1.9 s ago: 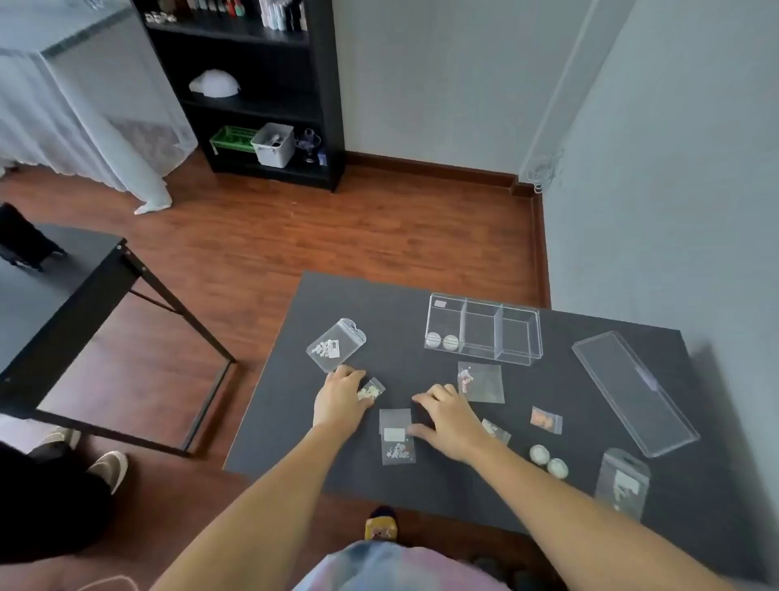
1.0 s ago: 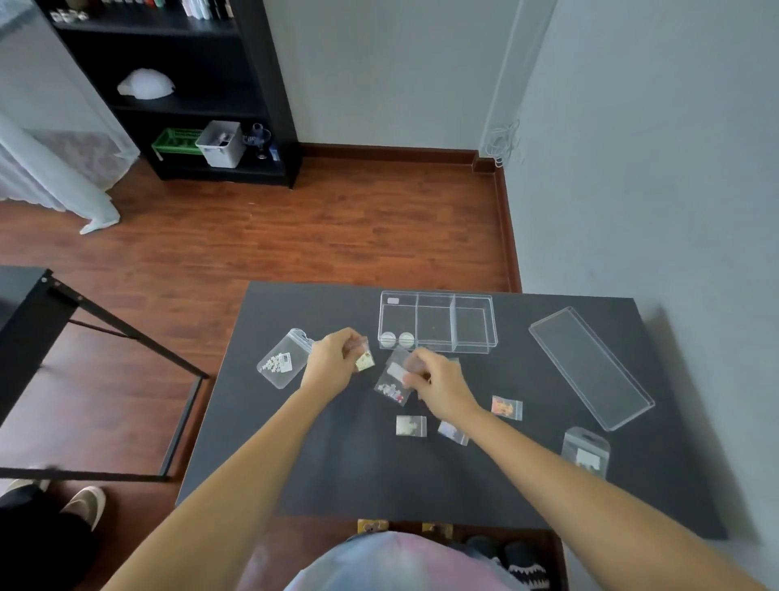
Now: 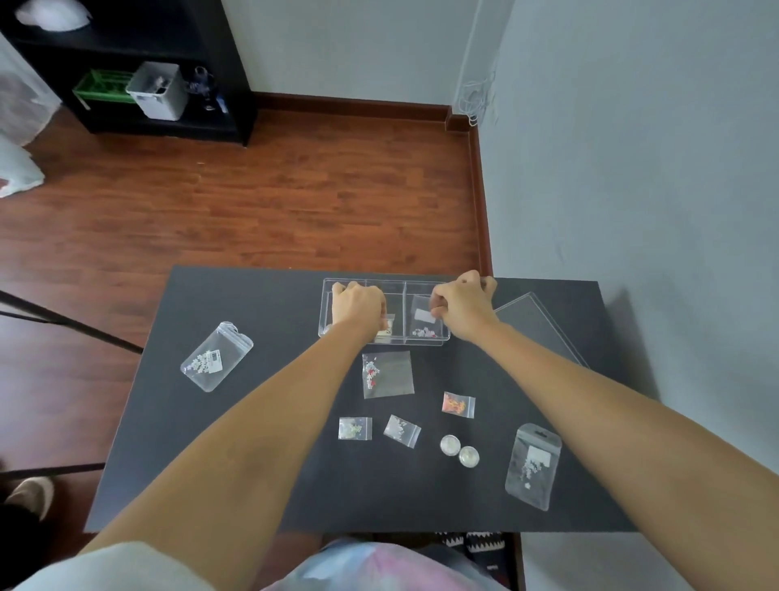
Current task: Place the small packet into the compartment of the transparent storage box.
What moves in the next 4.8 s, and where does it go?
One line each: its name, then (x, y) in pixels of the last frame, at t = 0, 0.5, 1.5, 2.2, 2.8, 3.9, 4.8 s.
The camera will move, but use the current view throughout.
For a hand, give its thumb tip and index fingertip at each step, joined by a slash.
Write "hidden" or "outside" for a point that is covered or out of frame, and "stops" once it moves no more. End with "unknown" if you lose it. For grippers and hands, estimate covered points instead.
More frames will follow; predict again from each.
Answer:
small packet of greenish pieces: (355, 428) (355, 428) (357, 436) (359, 439) (372, 346) (386, 329) (384, 331)
small packet of orange pieces: (458, 405) (458, 405) (459, 404) (458, 408) (465, 376) (462, 352) (403, 318)
left hand: (376, 318)/(380, 317) (377, 322)/(376, 315) (363, 447)/(360, 418) (358, 432)/(358, 422) (364, 336)/(372, 341) (369, 316)/(380, 301) (397, 429)/(403, 408)
right hand: (441, 306)/(434, 312) (431, 316)/(423, 294) (461, 414)/(468, 389) (466, 414)/(470, 405) (468, 384)/(470, 396) (466, 350)/(468, 356) (406, 306)/(412, 312)

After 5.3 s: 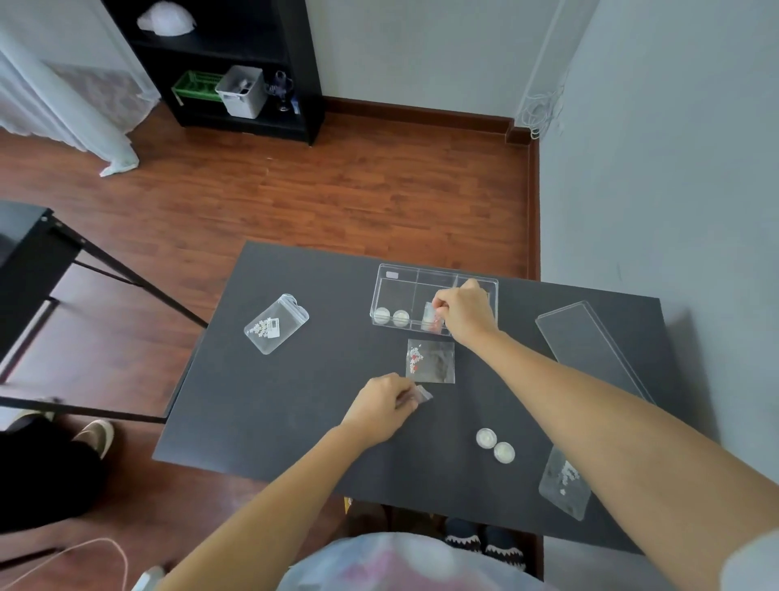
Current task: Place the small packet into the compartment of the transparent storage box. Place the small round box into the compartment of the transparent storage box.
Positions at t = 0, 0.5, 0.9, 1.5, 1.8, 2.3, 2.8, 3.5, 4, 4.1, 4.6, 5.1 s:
small packet of whitish pieces: (417, 395) (403, 326) (430, 292) (435, 310) (436, 311) (427, 309) stops
square packet of red and white beads: (430, 362) (430, 362) (430, 362) (427, 362) (426, 362) (456, 353) (472, 305) (472, 310) (470, 310) (468, 310) (472, 303) (472, 303)
left hand: (410, 398)/(403, 408) (407, 328)/(407, 315) (415, 286)/(432, 286) (424, 293)/(444, 296) (432, 306)/(442, 298) (418, 305)/(405, 273) (416, 307)/(402, 274) (416, 307)/(404, 274) (417, 306)/(403, 275) (417, 306)/(402, 275) (290, 327)/(289, 304) (280, 353)/(261, 321)
right hand: (446, 307)/(435, 308) (461, 308)/(450, 294) (439, 363)/(462, 360) (427, 372)/(459, 360) (430, 370)/(449, 368) (470, 358)/(473, 361) (479, 303)/(479, 294) (490, 316)/(490, 302) (481, 313)/(484, 299) (481, 310)/(482, 297) (448, 339)/(452, 304) (446, 345)/(457, 303)

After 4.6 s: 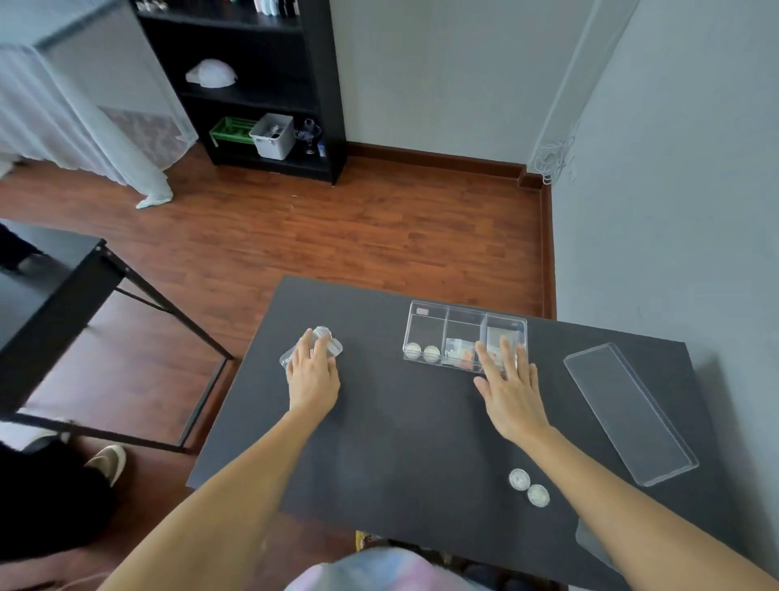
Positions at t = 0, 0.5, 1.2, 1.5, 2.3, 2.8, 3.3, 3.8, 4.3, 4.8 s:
clear zip pouch of white pieces: (313, 346) (320, 358) (420, 339) (489, 334) (496, 346) (497, 347) (504, 341) stops
small round white box: (520, 479) (520, 479) (520, 479) (520, 479) (520, 479) (520, 479) (520, 479) (520, 479) (514, 465) (429, 353)
small round white box: (538, 495) (538, 495) (538, 495) (538, 495) (538, 495) (538, 495) (538, 495) (540, 496) (541, 486) (487, 363)
left hand: (326, 358)/(325, 336) (314, 384)/(296, 352) (408, 350)/(408, 357) (476, 347)/(474, 349) (458, 352)/(427, 321) (463, 353)/(431, 322) (465, 353)/(435, 321) (507, 482)/(529, 448) (518, 476)/(525, 459) (433, 363)/(433, 351)
right hand: (479, 377)/(483, 343) (478, 382)/(489, 342) (477, 357)/(483, 335) (495, 350)/(518, 331) (512, 358)/(513, 360) (507, 364)/(505, 348) (521, 355)/(516, 343) (541, 498)/(544, 471) (534, 489)/(540, 483) (481, 370)/(486, 363)

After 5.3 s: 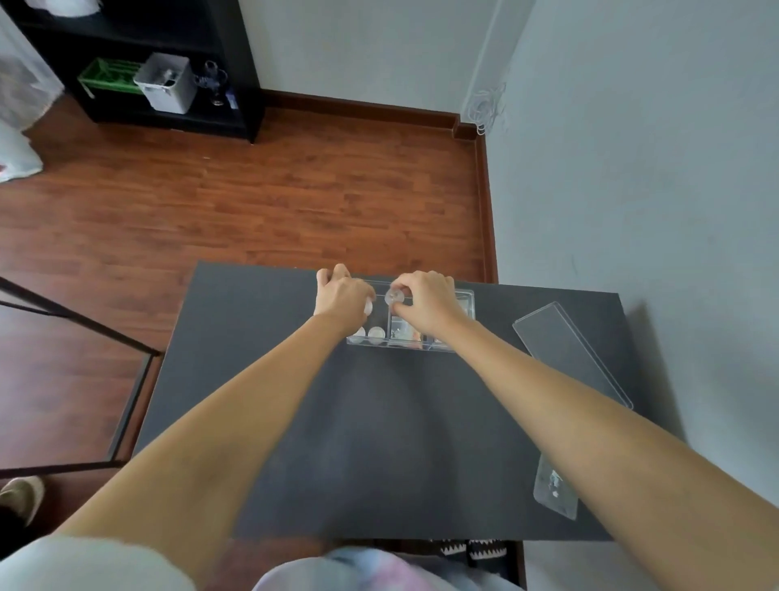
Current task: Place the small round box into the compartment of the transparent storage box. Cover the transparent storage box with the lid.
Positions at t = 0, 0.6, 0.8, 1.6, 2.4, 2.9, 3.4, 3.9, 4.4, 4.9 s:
clear zip pouch of silvery pieces: (556, 486) (556, 486) (556, 486) (556, 486) (556, 486) (566, 480) (531, 363) (463, 309) (456, 317) (450, 326)
small round white box: (394, 296) (388, 295) (379, 297) (378, 311) (383, 318) stops
left hand: (358, 306)/(373, 299) (356, 303)/(366, 293) (344, 311)/(350, 291) (343, 311)/(348, 294) (511, 425)/(521, 398) (555, 439)/(556, 439) (471, 343)/(473, 331) (407, 331)/(368, 289) (412, 337)/(366, 293) (414, 341)/(368, 298)
right hand: (393, 301)/(392, 288) (382, 301)/(387, 289) (376, 300)/(375, 289) (378, 304)/(377, 296) (591, 469)/(597, 458) (563, 497)/(585, 468) (536, 368)/(536, 369) (471, 313)/(483, 291) (463, 321)/(474, 289) (454, 336)/(454, 309)

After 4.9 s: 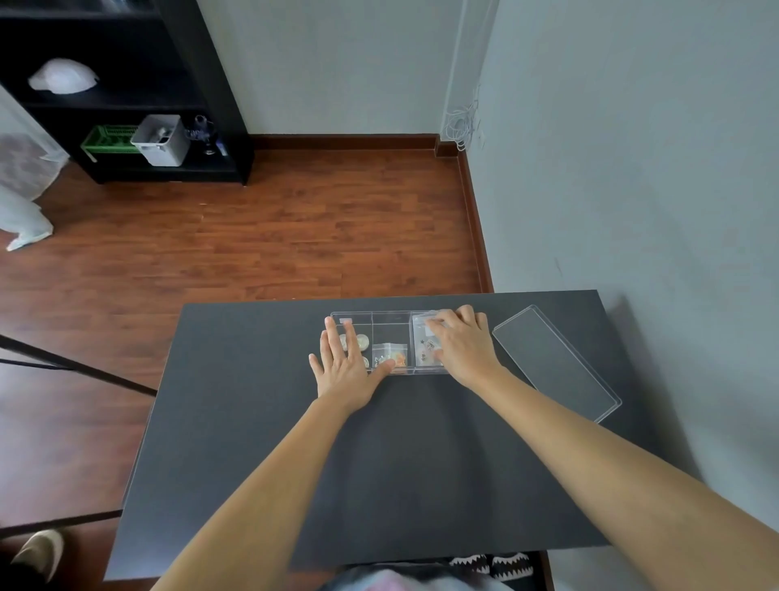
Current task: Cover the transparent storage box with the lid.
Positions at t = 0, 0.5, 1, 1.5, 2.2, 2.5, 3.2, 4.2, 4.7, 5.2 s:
transparent rectangular lid: (556, 363) (556, 363) (556, 363) (556, 363) (559, 367) (562, 360) (438, 331) (394, 328) (393, 340) (397, 340)
left hand: (392, 359)/(345, 321) (392, 359)/(345, 321) (397, 356)/(346, 317) (500, 328)/(488, 289) (524, 342)/(509, 316) (501, 317)/(505, 326) (365, 311)/(362, 289) (323, 335)/(337, 332) (327, 347)/(334, 347) (337, 350)/(345, 349)
right hand: (433, 350)/(431, 323) (423, 354)/(423, 333) (454, 346)/(441, 338) (541, 366)/(534, 352) (602, 427)/(614, 391) (611, 420)/(629, 387) (497, 339)/(500, 320) (460, 320)/(464, 347) (453, 332)/(457, 346) (456, 334)/(453, 348)

